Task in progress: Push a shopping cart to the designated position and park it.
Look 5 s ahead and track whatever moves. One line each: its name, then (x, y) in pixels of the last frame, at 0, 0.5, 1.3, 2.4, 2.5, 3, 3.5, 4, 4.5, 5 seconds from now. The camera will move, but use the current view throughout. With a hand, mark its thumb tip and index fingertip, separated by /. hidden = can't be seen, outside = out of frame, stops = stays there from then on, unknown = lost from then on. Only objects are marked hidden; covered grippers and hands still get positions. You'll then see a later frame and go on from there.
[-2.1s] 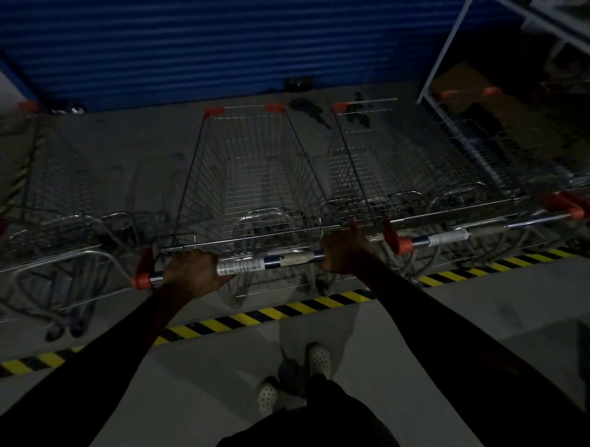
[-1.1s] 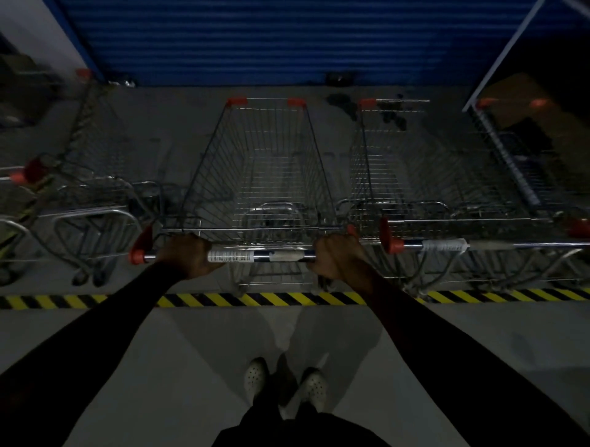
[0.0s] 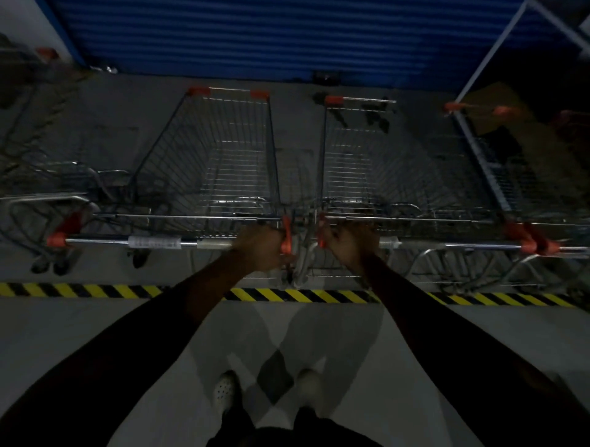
shopping cart with barcode label on handle: (210, 180) (208, 179) (209, 178) (218, 181) (218, 180) (215, 179) (212, 180) (210, 177) (212, 179) (246, 180)
left hand: (296, 256)/(280, 249) (297, 250)/(277, 243) (291, 254)/(271, 251) (303, 255)/(283, 248) (302, 255)/(282, 250) (296, 257)/(278, 253) (299, 252)/(282, 247) (297, 253)/(278, 244) (280, 265)/(271, 232) (84, 230)/(77, 218)
right hand: (319, 220)/(339, 245) (325, 238)/(350, 255) (324, 246)/(350, 257) (325, 245)/(351, 257) (325, 245)/(352, 258) (323, 249)/(344, 254) (323, 251)/(342, 253) (323, 252)/(343, 254) (294, 230)/(303, 219) (80, 242)/(96, 221)

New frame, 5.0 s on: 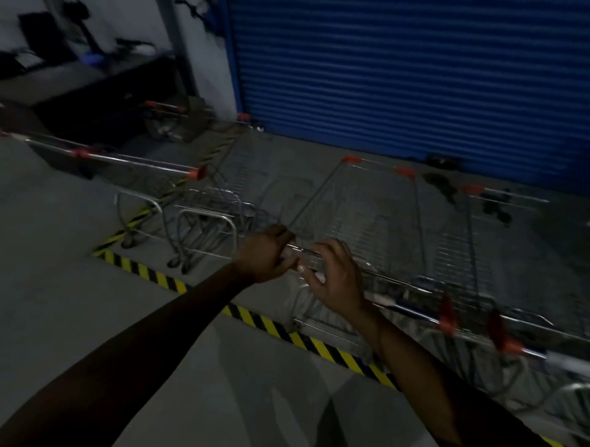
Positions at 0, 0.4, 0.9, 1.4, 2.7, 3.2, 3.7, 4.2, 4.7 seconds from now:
shopping cart with one red front corner: (189, 170) (189, 170) (189, 170) (207, 179) (288, 159) (296, 160) (294, 166) (293, 183) (283, 189)
left hand: (299, 253)/(290, 242) (212, 195)/(205, 180) (162, 146)/(153, 136) (136, 171)/(136, 144) (232, 130)/(227, 129) (244, 133)/(237, 135) (227, 144)/(225, 148) (213, 162)/(208, 162) (201, 172)/(202, 174)
right hand: (301, 263)/(310, 250) (218, 204)/(229, 179) (181, 147)/(190, 133) (161, 164)/(174, 166) (260, 137)/(278, 148) (269, 135)/(286, 147) (252, 148)/(274, 164) (239, 170)/(266, 190) (228, 182)/(253, 199)

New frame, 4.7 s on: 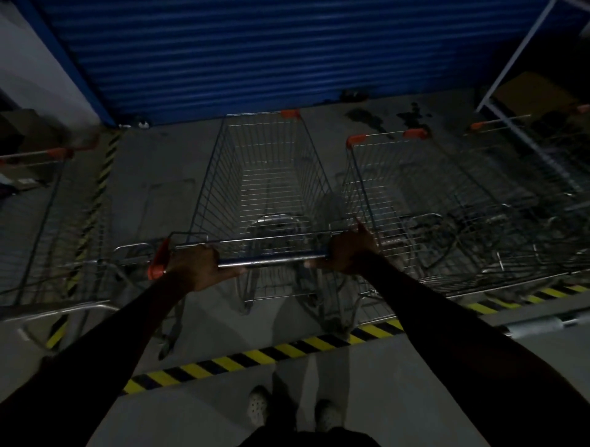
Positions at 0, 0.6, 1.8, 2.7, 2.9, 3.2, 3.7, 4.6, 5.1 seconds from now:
shopping cart with one red front corner: (265, 201) (262, 225) (259, 243) (266, 243) (266, 243) (266, 242) (261, 243) (276, 237) (276, 237)
left hand: (246, 267)/(221, 258) (251, 316)/(215, 318) (243, 369)/(215, 343) (258, 381)/(224, 357) (259, 383)/(222, 366) (257, 382)/(219, 369) (253, 387)/(217, 365) (235, 378)/(205, 341) outside
right hand: (307, 263)/(341, 264) (320, 305)/(355, 297) (320, 360)/(361, 345) (341, 369)/(379, 359) (340, 372)/(376, 358) (342, 374)/(371, 349) (341, 372)/(379, 364) (291, 376)/(290, 326) outside

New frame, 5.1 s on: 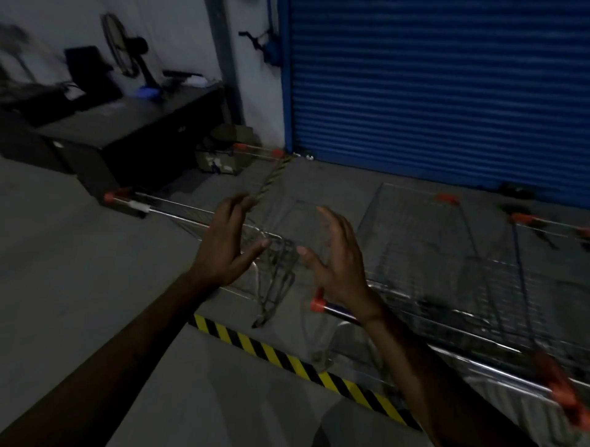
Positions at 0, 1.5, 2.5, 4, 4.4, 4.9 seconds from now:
shopping cart with white-taped handle: (221, 207) (204, 186) (251, 187) (286, 189) (282, 203) (276, 216)
left hand: (269, 235)/(257, 202) (139, 199)/(137, 186) (195, 197)/(192, 199) (238, 202)/(228, 204) (228, 219)/(215, 222) (212, 241)/(196, 239)
right hand: (301, 243)/(319, 208) (162, 202)/(173, 198) (226, 207)/(250, 218) (270, 209)/(294, 221) (262, 231)/(290, 244) (257, 258)/(280, 269)

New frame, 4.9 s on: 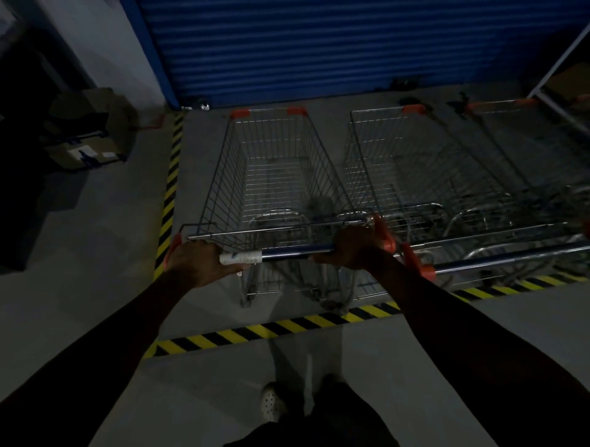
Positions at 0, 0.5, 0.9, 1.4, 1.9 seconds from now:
shopping cart with white-taped handle: (274, 195) (288, 213) (286, 224) stops
left hand: (245, 266)/(210, 272) (252, 294)/(213, 302) (256, 306)/(217, 315) stops
right hand: (314, 258)/(342, 256) (324, 283)/(359, 277) (323, 293)/(357, 286) (328, 296)/(364, 290) (327, 294)/(358, 288)

